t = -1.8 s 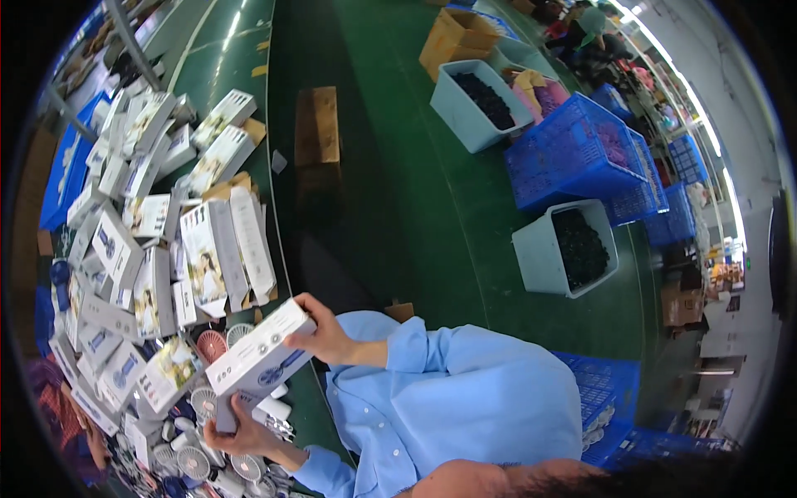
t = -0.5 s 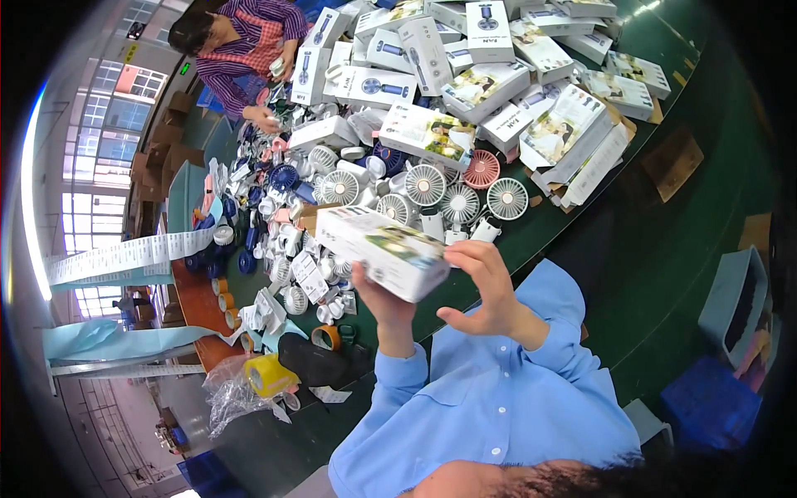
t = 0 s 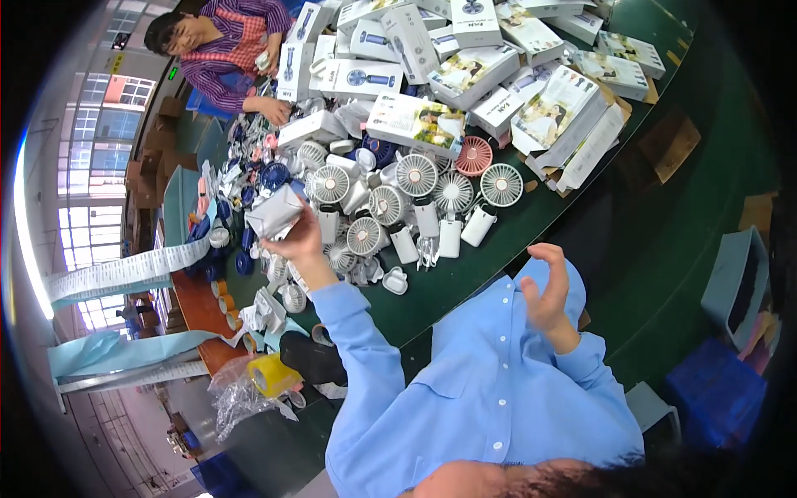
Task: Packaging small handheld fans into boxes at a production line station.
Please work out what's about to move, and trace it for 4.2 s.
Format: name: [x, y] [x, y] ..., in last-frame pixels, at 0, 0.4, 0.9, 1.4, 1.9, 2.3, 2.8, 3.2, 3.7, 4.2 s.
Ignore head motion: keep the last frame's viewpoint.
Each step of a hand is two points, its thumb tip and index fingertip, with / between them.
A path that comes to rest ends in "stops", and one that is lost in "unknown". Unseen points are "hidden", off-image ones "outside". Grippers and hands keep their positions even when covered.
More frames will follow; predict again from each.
white printed fan box: [275, 214] [276, 230] [279, 223] [277, 212] [398, 206] [505, 247] [544, 262] [557, 250] [580, 245] [581, 269]
left hand: [256, 235]/[277, 200] [256, 256]/[267, 212] [260, 249]/[275, 209] [254, 243]/[268, 200] [385, 235]/[391, 193] [543, 282]/[531, 242] [538, 342]/[454, 239] [522, 281]/[455, 247] [508, 288]/[516, 281] [521, 284]/[539, 245]
right hand: [525, 278]/[535, 253] [538, 270]/[544, 253] [532, 268]/[537, 250] [534, 269]/[538, 253] [541, 261]/[545, 235] [581, 234]/[546, 221] [611, 236]/[586, 221] [613, 230]/[591, 217] [633, 253]/[627, 235] [633, 283]/[631, 269]

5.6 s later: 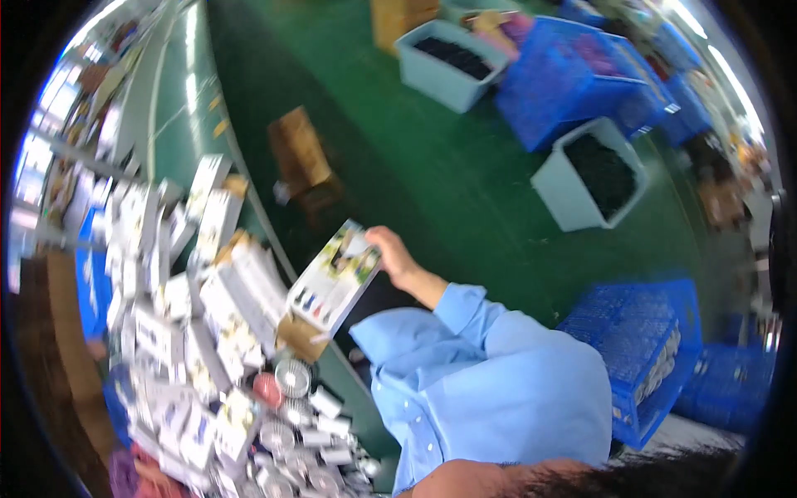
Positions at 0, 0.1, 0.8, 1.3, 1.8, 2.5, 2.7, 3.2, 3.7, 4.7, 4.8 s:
white printed fan box: [331, 281] [335, 287] [304, 354] [325, 341] [308, 344] [294, 345] [288, 343] [272, 312] [260, 308] [278, 244] [281, 242]
left hand: [283, 455]/[274, 462] outside [334, 366]/[323, 361] [355, 358]/[342, 355] [352, 362]/[346, 358] [334, 363]/[331, 361] [332, 364]/[331, 360] [306, 349]/[300, 343] [279, 367]/[280, 354] [269, 314]/[232, 330] [270, 315]/[232, 331]
right hand: [370, 234]/[365, 235] [374, 236]/[362, 241] [366, 344]/[344, 320] [380, 343]/[366, 327] [354, 347]/[355, 335] [339, 335]/[337, 332] [337, 336]/[335, 333] [317, 317]/[317, 313] [300, 309]/[302, 309] [328, 251]/[313, 268] [329, 250]/[315, 267]

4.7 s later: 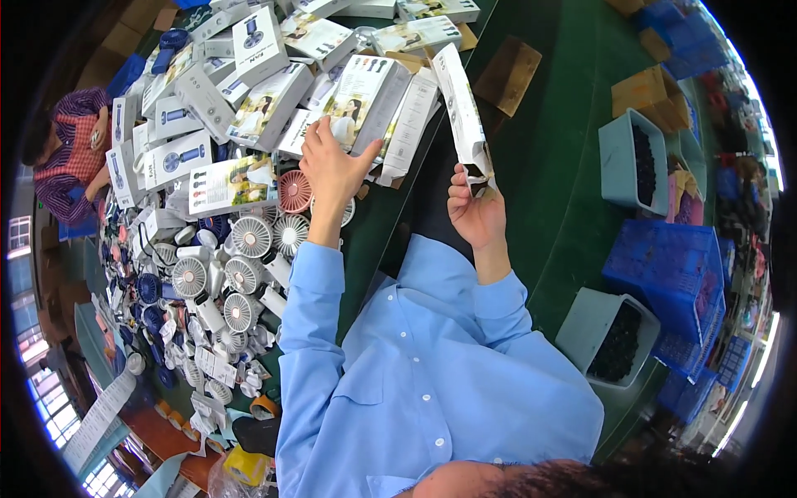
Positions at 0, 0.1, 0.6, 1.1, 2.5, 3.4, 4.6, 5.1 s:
white printed fan box: [463, 115] [466, 116] [467, 120] [462, 121] [414, 100] hidden hidden hidden
stack of flattened fan boxes: [386, 112] [386, 112] [386, 112] [390, 115] [413, 120] [411, 124] [414, 128] [406, 140]
left hand: [377, 145]/[326, 119] [375, 146]/[324, 119] [368, 146]/[319, 119] [363, 141]/[317, 120] [382, 146]/[369, 143] [378, 148]/[360, 134] [402, 129]/[375, 114] [396, 145]/[362, 128]
right hand: [487, 167]/[466, 163] [487, 167]/[468, 165] [485, 172]/[468, 166] [479, 172]/[460, 170] [419, 136]/[424, 144] [433, 127]/[440, 130] [424, 132]/[426, 127] [418, 145]/[427, 134]

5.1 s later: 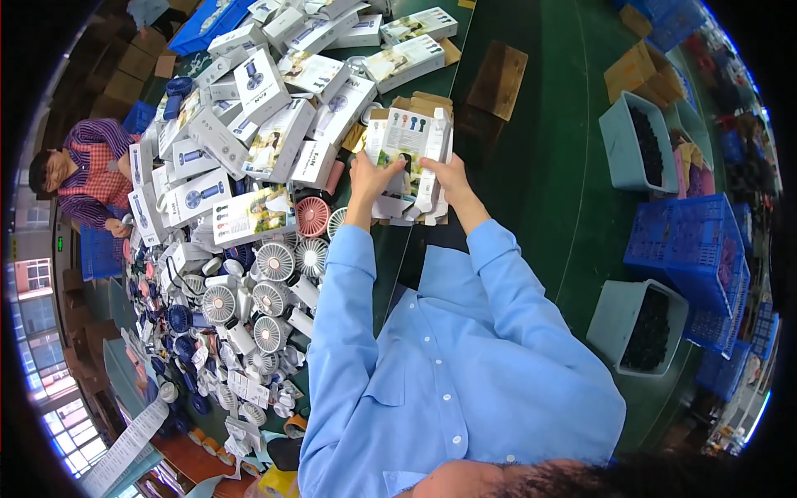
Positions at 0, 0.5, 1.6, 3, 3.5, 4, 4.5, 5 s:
stack of flattened fan boxes: [408, 158] [432, 216] [439, 252] [382, 145] stops
white printed fan box: [254, 215] [254, 215] [254, 215] [253, 217] [248, 218] [366, 221] [391, 246] [394, 256]
left hand: [400, 164]/[367, 152] [424, 219]/[389, 188] [433, 240]/[416, 223] [245, 228]/[221, 248] [214, 231]/[218, 237] [336, 248]/[307, 227] [364, 254]/[341, 242] [365, 265]/[343, 249]
right hand: [421, 161]/[429, 150] [451, 231]/[451, 206] [454, 259]/[467, 224] [387, 155]/[420, 142] [413, 158]/[447, 138] [444, 204]/[420, 197] [443, 219]/[434, 208] [447, 229]/[434, 216]

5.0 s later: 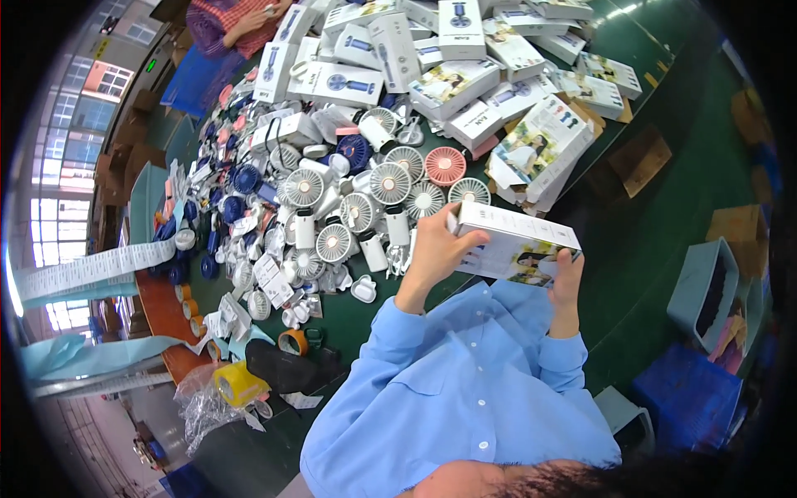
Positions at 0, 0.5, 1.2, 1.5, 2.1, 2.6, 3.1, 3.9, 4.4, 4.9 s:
white printed fan box: [514, 244] [515, 244] [538, 253] [530, 255] [537, 259] [534, 252] [484, 223] [330, 138] [338, 133] [340, 136]
dark blue handheld fan: hidden hidden hidden hidden hidden [515, 263] [441, 226] hidden hidden [343, 189]
left hand: [486, 235]/[472, 210] [476, 243]/[470, 218] [500, 272]/[492, 239] [491, 271]/[483, 239] [502, 279]/[493, 254] [472, 242]/[478, 228] [395, 199]/[414, 194] [334, 212]/[345, 201] [380, 230]/[348, 218] [370, 227]/[337, 215]
right hand: [564, 251]/[554, 234] [567, 253]/[550, 230] [588, 251]/[572, 233] [584, 250]/[566, 232] [596, 253]/[581, 232] [596, 226]/[574, 219] [555, 225]/[537, 204] [327, 166]/[344, 115] [334, 169]/[350, 127] [344, 159]/[368, 108]

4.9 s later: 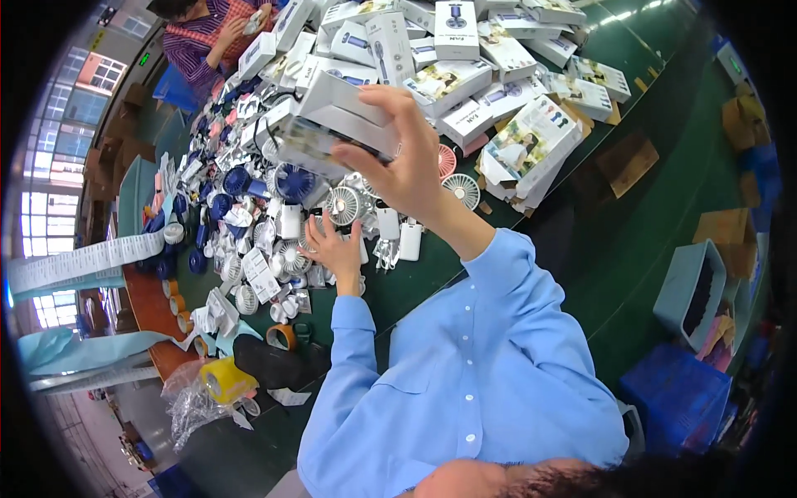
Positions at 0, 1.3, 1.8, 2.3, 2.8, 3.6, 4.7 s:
white printed fan box: [339, 124] [529, 232] [507, 224] [543, 190] [534, 241] [497, 202] [327, 150]
white instruction leaflet: hidden hidden [447, 243] [287, 121] [297, 118] [297, 118] hidden
left hand: [358, 223]/[325, 211] [488, 252]/[462, 248] [444, 238]/[442, 245] [301, 179]/[280, 178] [519, 297]/[511, 238] [494, 222]/[479, 185] [320, 187]/[319, 178]
right hand: [340, 149]/[367, 100] [592, 216]/[569, 203] [583, 211]/[567, 199] [597, 220]/[580, 204] [578, 220]/[557, 201] [528, 242]/[523, 216] [546, 209]/[536, 205]

